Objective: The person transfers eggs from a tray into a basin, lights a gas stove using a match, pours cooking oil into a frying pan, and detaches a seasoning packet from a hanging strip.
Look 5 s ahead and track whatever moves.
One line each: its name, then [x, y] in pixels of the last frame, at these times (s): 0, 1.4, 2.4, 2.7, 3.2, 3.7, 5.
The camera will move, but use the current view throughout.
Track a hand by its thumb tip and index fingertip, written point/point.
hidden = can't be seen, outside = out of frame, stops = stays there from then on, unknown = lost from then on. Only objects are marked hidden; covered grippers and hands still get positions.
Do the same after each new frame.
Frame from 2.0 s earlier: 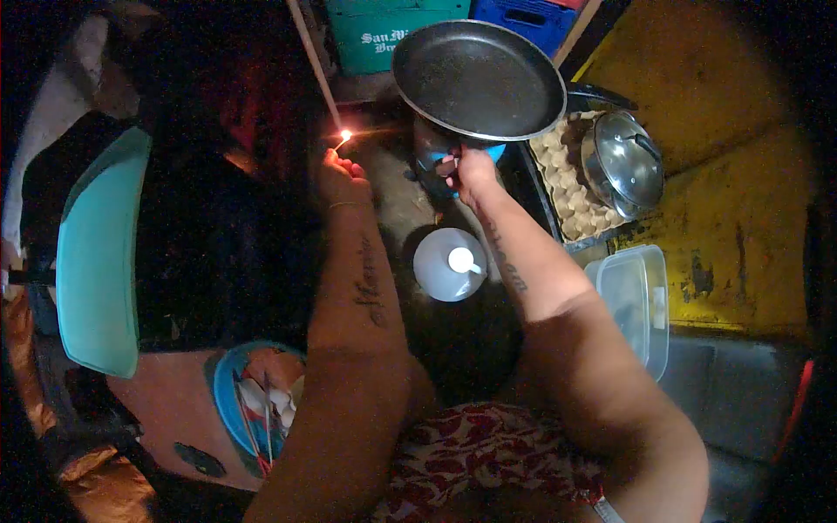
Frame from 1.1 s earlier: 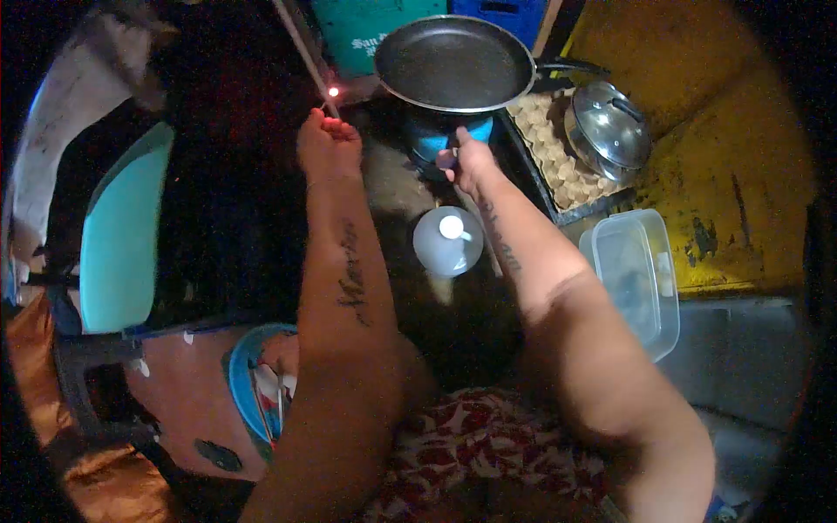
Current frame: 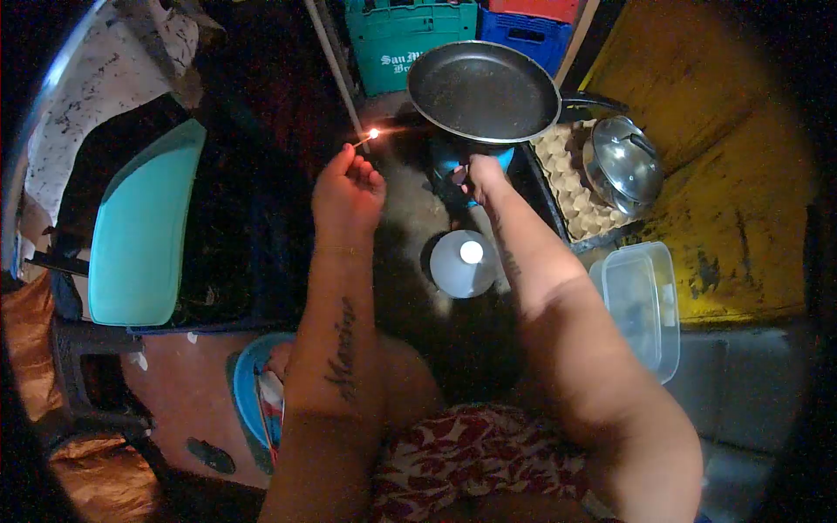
wooden matchstick: [364, 140] [445, 184] [431, 197] [428, 200] [523, 196] hidden [637, 278]
small matchbox: [460, 175] [657, 280] hidden hidden hidden hidden hidden
left hand: [346, 146]/[349, 152] [429, 159]/[423, 179] [420, 179]/[416, 190] [419, 185]/[416, 194] [513, 181]/[512, 186] [631, 305]/[640, 297] [512, 276]/[497, 275]
right hand: [469, 156]/[459, 160] [669, 259]/[666, 253] unknown

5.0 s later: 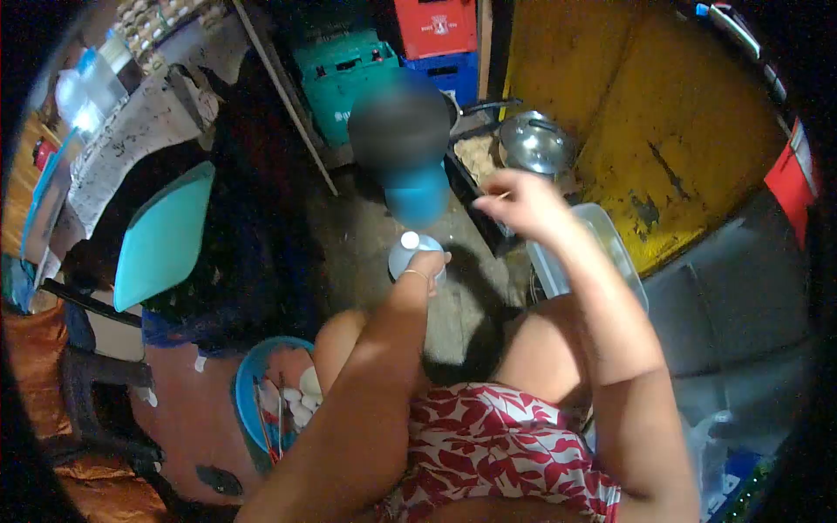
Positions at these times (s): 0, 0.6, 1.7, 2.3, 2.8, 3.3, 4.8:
translucent plastic oil jug: [412, 261] [420, 255] [438, 269] [393, 251] [295, 174] [289, 145] [381, 17]
white jug cap: [409, 239] [416, 212] [461, 223] [459, 212] [484, 179] [463, 202] [454, 201]
left hand: [448, 254]/[439, 259] [426, 226]/[420, 231] [459, 239]/[454, 231] [446, 235]/[437, 224] [381, 146]/[379, 142] [376, 120]/[372, 123] [437, 71]/[429, 72]
right hand: [484, 204]/[489, 191] [458, 242]/[461, 221] [464, 232]/[460, 217] [458, 228]/[461, 208] [471, 199]/[476, 175] [450, 226]/[450, 200] [434, 227]/[428, 201]

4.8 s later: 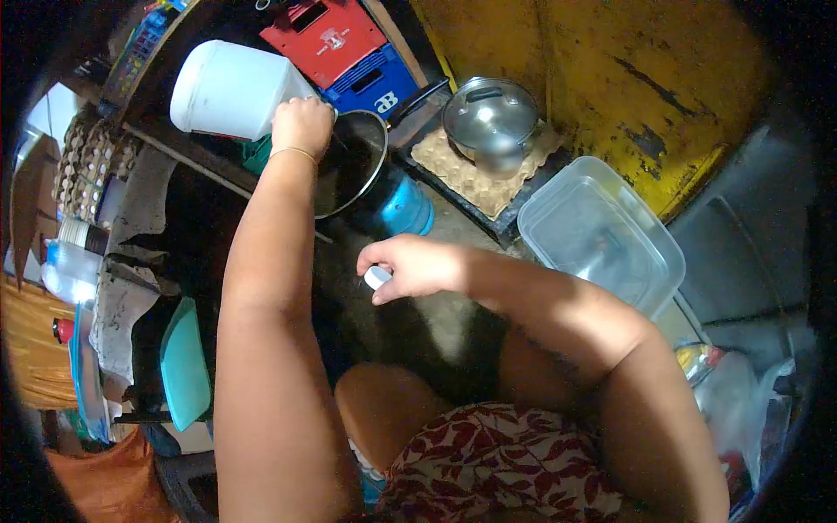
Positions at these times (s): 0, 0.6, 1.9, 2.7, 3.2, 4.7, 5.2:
translucent plastic oil jug: [242, 92] [212, 108] [254, 121] [214, 143] [212, 153] [203, 117] [188, 114]
white jug cap: [377, 276] [372, 267] [373, 253] hidden hidden [411, 112] [380, 183]
left hand: [321, 114]/[316, 118] [293, 88]/[290, 95] [327, 140]/[322, 146] [278, 157]/[275, 161] [275, 167]/[273, 170] [274, 130]/[275, 130] [273, 128]/[269, 130]
right hand: [378, 301]/[365, 272] [370, 293]/[362, 264] [368, 274]/[361, 249] [420, 94]/[420, 88] [423, 104]/[425, 102] [408, 134]/[398, 109] [367, 174]/[369, 171]

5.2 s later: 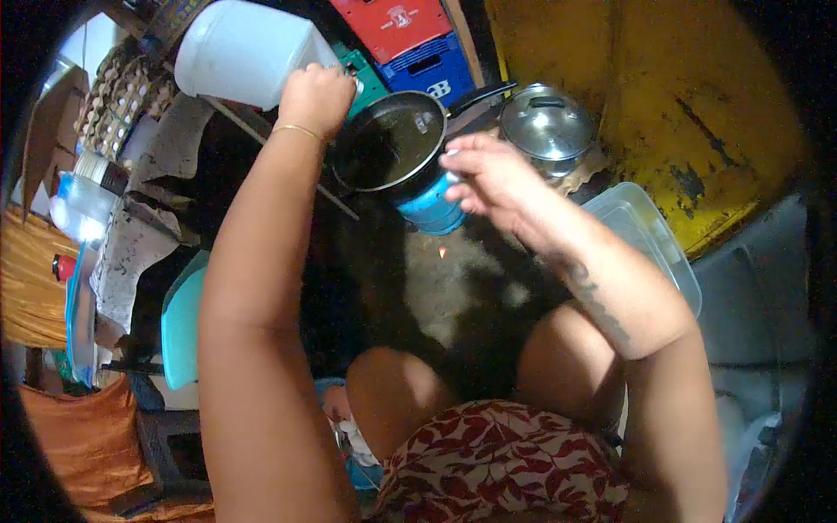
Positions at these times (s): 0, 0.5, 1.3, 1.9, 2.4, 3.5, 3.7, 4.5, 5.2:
translucent plastic oil jug: [251, 55] [273, 54] [311, 106] [296, 126] [283, 166] [308, 224] [316, 215] [338, 290] [355, 265]
white jug cap: [454, 167] [442, 276] [430, 271] [435, 251] [452, 215] [456, 224] [417, 310] [439, 377] [421, 314]
left hand: [342, 89]/[336, 90] [357, 97]/[351, 101] [383, 145]/[376, 148] [374, 142]/[366, 145] [357, 133]/[355, 134] [401, 244]/[404, 244] [420, 259]/[419, 258] [349, 262]/[339, 261] [353, 258]/[343, 258]
right hand: [445, 155]/[443, 153] [427, 277]/[434, 265] [418, 288]/[424, 271] [423, 266]/[428, 245] [436, 227]/[443, 213] [450, 202]/[447, 207] [434, 261]/[432, 288] [470, 241]/[471, 250] [476, 321]/[478, 313]

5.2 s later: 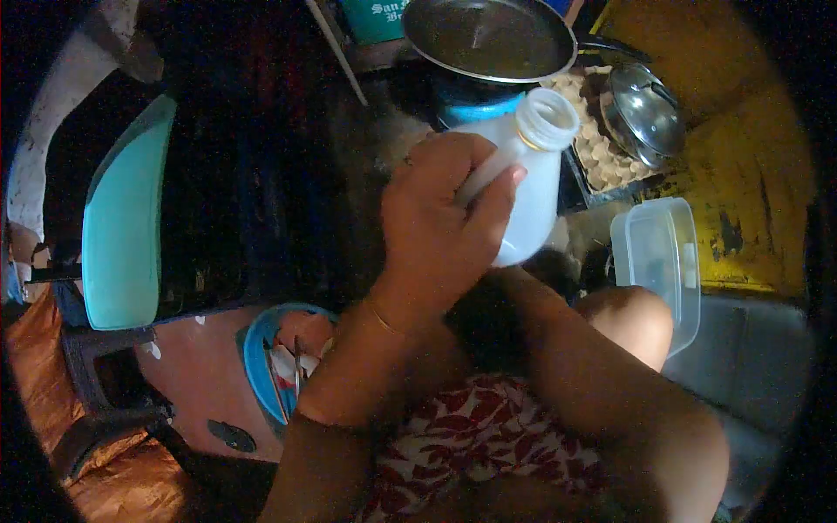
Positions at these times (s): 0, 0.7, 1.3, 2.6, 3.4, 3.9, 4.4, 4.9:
translucent plastic oil jug: [510, 190] [430, 194] [486, 253] [492, 203] [703, 168] [624, 144] [750, 169] [720, 163]
white jug cap: [524, 277] [487, 204] [699, 388] [695, 337] [726, 489] hidden hidden hidden
left hand: [506, 176]/[488, 168] [454, 163]/[441, 154] [565, 248]/[549, 235] [578, 266]/[584, 271] [620, 363]/[643, 363] [618, 258]/[574, 138] [737, 219]/[751, 159] [715, 187]/[715, 138]
right hand: [491, 269]/[493, 260] [482, 181]/[476, 188] [600, 232]/[601, 199] [621, 219]/[609, 247] [777, 263]/[727, 176] [650, 266]/[695, 160] [753, 242]/[785, 213] [726, 209]/[750, 189]

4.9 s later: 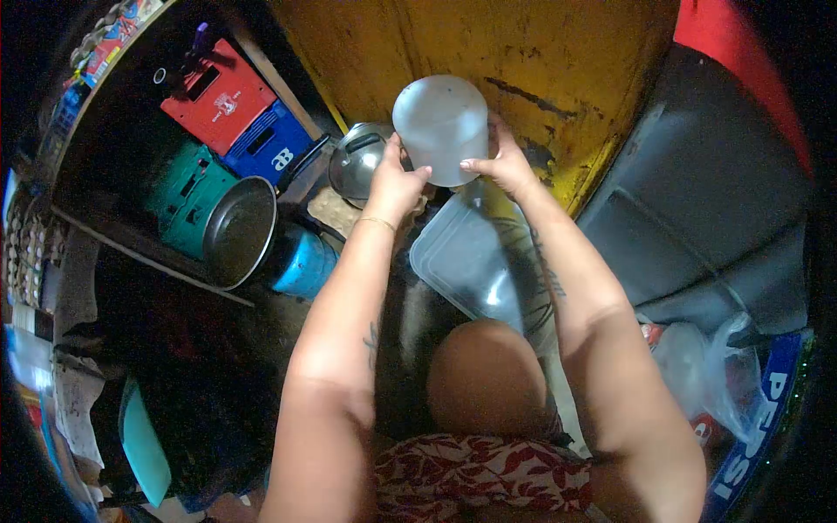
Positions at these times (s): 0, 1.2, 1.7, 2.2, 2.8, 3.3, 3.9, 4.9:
translucent plastic oil jug: [442, 129] [457, 139] stops
clear plastic bag of wrappers: [700, 373] [700, 373] [700, 373] [700, 373] [662, 397] [656, 417] hidden hidden
left hand: [427, 169]/[395, 133] [356, 314]/[354, 304] [303, 334]/[307, 325] [314, 344]/[310, 346] [321, 359]/[316, 357] [332, 360]/[327, 349] [372, 408]/[367, 386] [189, 404]/[186, 381]
right hand: [461, 165]/[482, 109] [492, 215]/[525, 188] [489, 293]/[505, 271] [523, 324]/[528, 307] [690, 365]/[713, 362] [649, 395]/[681, 357] [237, 377]/[227, 371] [157, 358]/[138, 347]

